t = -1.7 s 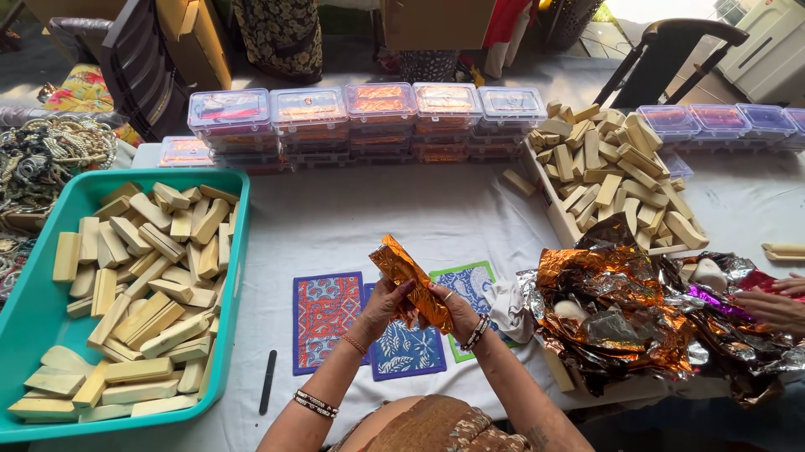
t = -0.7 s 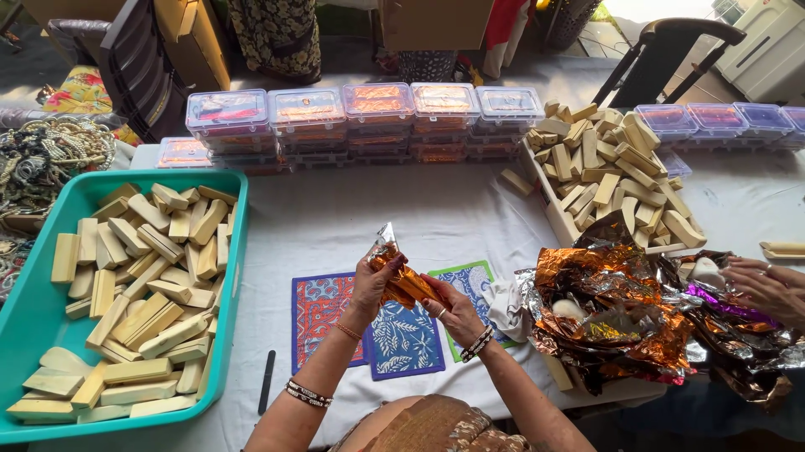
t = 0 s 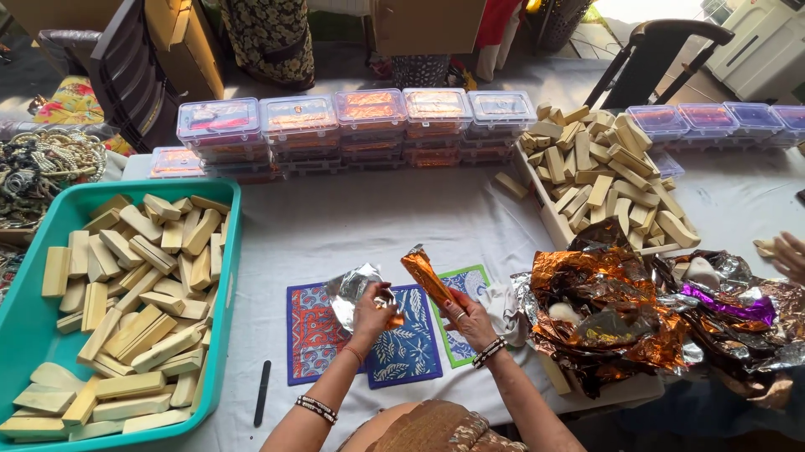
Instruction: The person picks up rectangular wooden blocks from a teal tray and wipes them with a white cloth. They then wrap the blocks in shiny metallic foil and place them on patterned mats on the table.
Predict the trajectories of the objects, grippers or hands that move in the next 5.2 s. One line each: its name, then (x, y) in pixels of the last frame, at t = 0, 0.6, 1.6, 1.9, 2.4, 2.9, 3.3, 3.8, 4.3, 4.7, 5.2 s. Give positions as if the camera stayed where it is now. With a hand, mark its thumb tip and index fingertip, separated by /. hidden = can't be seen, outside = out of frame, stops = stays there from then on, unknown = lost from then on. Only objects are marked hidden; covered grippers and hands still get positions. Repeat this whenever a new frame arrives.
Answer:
orange foil-wrapped bundle: (430, 280) (420, 305) (427, 315) (416, 318) (427, 314) (445, 308) (488, 230) (523, 210) (527, 210) stops
orange and silver foil sheet: (360, 296) (395, 313) (391, 312) (391, 331) (404, 326) (405, 324) (363, 338) (366, 341) (370, 341) stops
left hand: (388, 293)/(387, 284) (392, 285)/(403, 276) (401, 299)/(411, 305) (415, 317)/(413, 309) (432, 316)/(430, 310) (431, 308)/(431, 305) (394, 319)/(394, 314) (399, 328)/(397, 320) (401, 328)/(399, 320) stops
right hand: (450, 300)/(446, 287) (442, 308)/(422, 310) (441, 310)/(427, 316) (443, 310)/(431, 319) (458, 314)/(443, 312) (469, 308)/(455, 302) (502, 238)/(493, 238) (533, 210)/(526, 214) (540, 213)/(531, 220) (541, 224)/(539, 229) (540, 227)/(544, 236)

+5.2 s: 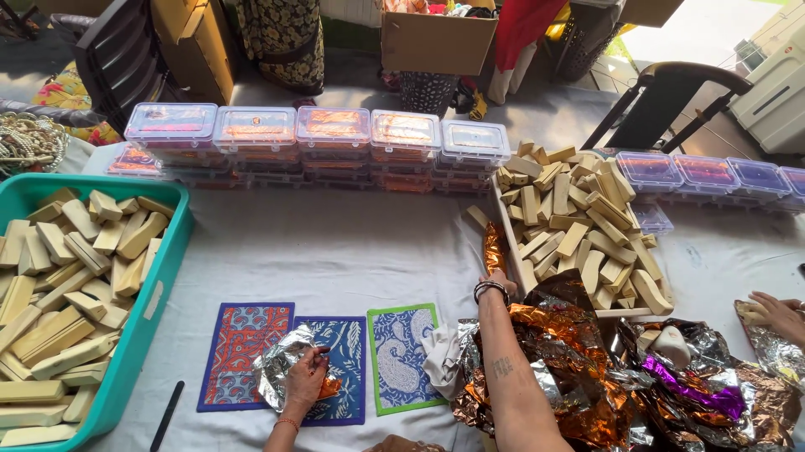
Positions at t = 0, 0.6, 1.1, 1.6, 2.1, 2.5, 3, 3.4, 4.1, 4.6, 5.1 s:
orange and silver foil sheet: (291, 368) (294, 372) (291, 363) (289, 320) (311, 348) (321, 355) (324, 353) (329, 363) (333, 362) stops
white cloth: (443, 358) (443, 358) (409, 330) (380, 358) (315, 337) (337, 337) (337, 349) (346, 347) stops
left hand: (328, 360)/(329, 350) (335, 364)/(331, 358) (324, 382)/(325, 365) (313, 351)/(321, 335) (326, 413)/(343, 389) (323, 421)/(335, 398) (323, 421)/(336, 397) (244, 353)/(244, 340) (122, 351)/(96, 341) (78, 327)/(55, 324) (96, 333)/(76, 319)
right hand: (498, 271)/(503, 281) (410, 329)/(419, 306) (406, 348)/(403, 342) (374, 380)/(370, 353) (326, 353)/(326, 330) (337, 359)/(334, 334) (337, 371)/(328, 347) (350, 370)/(337, 343) (355, 370)/(340, 341) stops

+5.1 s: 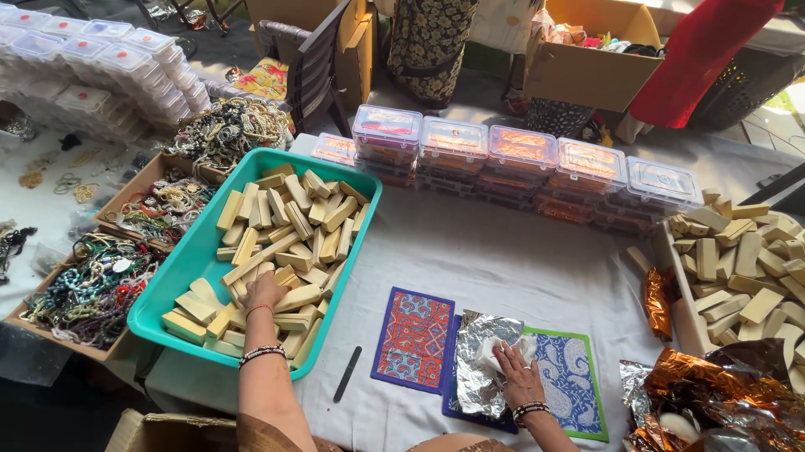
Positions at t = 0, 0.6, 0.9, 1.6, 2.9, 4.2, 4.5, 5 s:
orange and silver foil sheet: (485, 363) (480, 349) (480, 334) (493, 313) (623, 381) stops
white cloth: (502, 353) (503, 355) (502, 354) (500, 354) (575, 348) (571, 349) (548, 337) (564, 351)
pale wooden block: hidden hidden (280, 225) (290, 219) (485, 339) (538, 343) (541, 347) (546, 355)
left hand: (288, 287)/(273, 271) (299, 278)/(281, 268) (295, 233)/(281, 232) (307, 230)/(287, 230) (496, 322)/(486, 319) (545, 329)/(556, 327) (536, 328)/(549, 334) (555, 344)/(556, 340)
right hand: (507, 378)/(494, 347) (511, 381)/(494, 348) (505, 378)/(494, 348) (495, 376)/(493, 349) (568, 362)/(575, 349) (583, 354)/(578, 336) (559, 343)/(551, 328) (600, 360)/(592, 343)

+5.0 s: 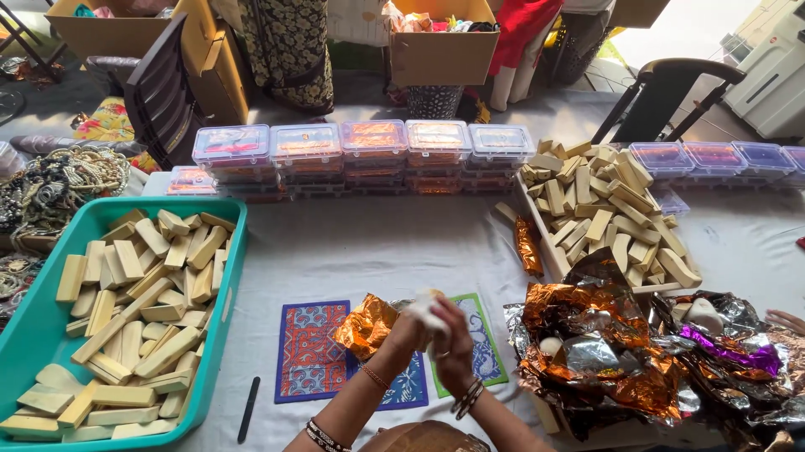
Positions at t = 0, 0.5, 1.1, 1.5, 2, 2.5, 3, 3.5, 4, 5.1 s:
white cloth: (426, 313) (452, 275) (448, 274) (414, 299) (399, 316) (452, 276) (443, 292) (424, 303) (403, 311) (444, 299)
pale wooden block: (426, 322) (430, 328) (431, 333) (425, 346) (425, 336) (425, 327) (441, 329) (436, 342) hidden (426, 327)
left hand: (431, 309)/(437, 305) (430, 308)/(437, 310) (432, 311)/(440, 309) (429, 312)/(439, 318) (424, 311)/(436, 312) (428, 307)/(432, 310) (437, 315)/(442, 319) (437, 317)/(439, 328) (433, 318)/(441, 319) (425, 313)/(437, 310)
right hand: (454, 311)/(450, 298) (452, 285)/(444, 286) (455, 283)/(446, 286) (434, 297)/(428, 294) (423, 316)/(415, 305) (455, 287)/(446, 288) (457, 285)/(448, 292) (441, 293)/(433, 293) (432, 319)/(423, 308) (457, 302)/(443, 300)

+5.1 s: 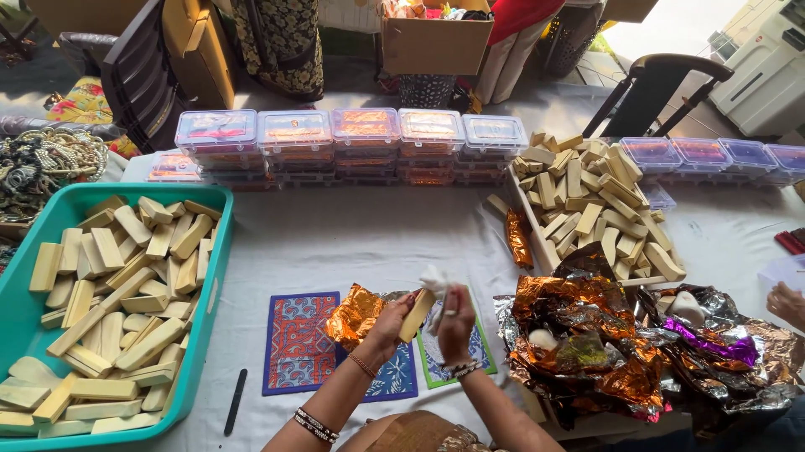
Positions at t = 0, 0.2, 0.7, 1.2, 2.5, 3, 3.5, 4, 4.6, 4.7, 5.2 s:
orange and silver foil sheet: (357, 316) (357, 316) (357, 316) (357, 316) (374, 311) (390, 330) (394, 335) (397, 338) (363, 311) (377, 313) (377, 313)
white cloth: (435, 286) (393, 310) (415, 294) (430, 297) (436, 328) (411, 316) (415, 319) (416, 318) (437, 305) (437, 294) (419, 323)
pale wooden block: (416, 314) (415, 319) (410, 330) (421, 326) (395, 336) (391, 310) (395, 313) (396, 308) (419, 298) (423, 305) (385, 329)
left hand: (416, 300)/(427, 298) (414, 307)/(426, 310) (410, 306)/(424, 314) (423, 321)/(427, 332) (386, 333)/(388, 330) (385, 340)/(389, 330) (381, 342)/(385, 321) (382, 327)/(381, 315) (393, 307)/(403, 298) (411, 308)/(419, 301) (389, 311)/(392, 319)
right hand: (448, 290)/(434, 287) (417, 311)/(411, 302) (432, 297)/(426, 298) (440, 293)/(439, 301) (442, 317)/(446, 319) (405, 335)/(402, 325) (408, 339)/(408, 328) (409, 338)/(409, 327) (442, 286)/(436, 282) (440, 283)/(433, 278) (414, 309)/(416, 304)

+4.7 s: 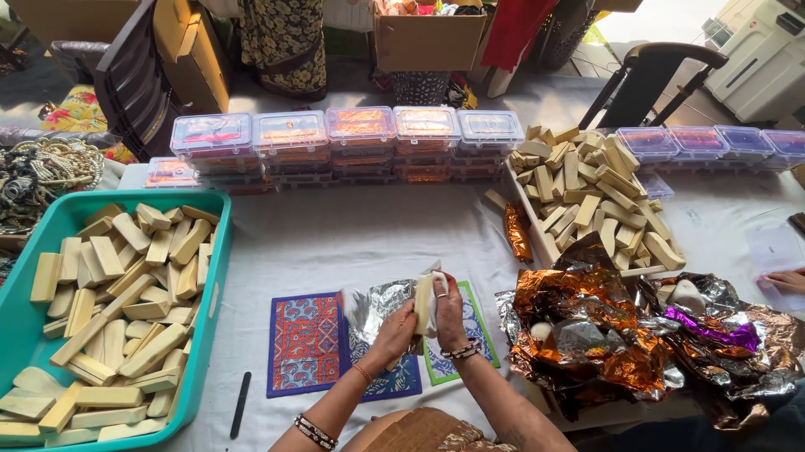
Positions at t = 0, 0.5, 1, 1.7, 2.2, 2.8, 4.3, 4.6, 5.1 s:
orange and silver foil sheet: (377, 314) (377, 314) (377, 314) (239, 199) (241, 200) (362, 283) (372, 302) stops
white cloth: (436, 293) (420, 322) (435, 328) (451, 341) (450, 339) (405, 332) (401, 324) (430, 318) (402, 301)
pale wooden block: (423, 304) (386, 330) (259, 226) (262, 214) (266, 195) (373, 301) (378, 346) (350, 304) hidden
yellowish wooden block: (395, 352) (395, 352) (395, 352) (395, 352) (395, 352) (391, 355) (385, 306) stops
left hand: (411, 308)/(419, 300) (390, 311)/(393, 319) (271, 240)/(257, 228) (250, 221)/(248, 212) (266, 206)/(261, 199) (370, 310)/(372, 295) (368, 357)/(373, 334) (363, 315)/(351, 296) (407, 305)/(420, 312)
right hand: (439, 281)/(431, 277) (415, 309)/(416, 304) (433, 310)/(434, 305) (446, 322)/(447, 322) (444, 322)/(446, 322) (399, 339)/(410, 312) (407, 336)/(396, 314) (416, 308)/(423, 302) (408, 296)/(403, 291)

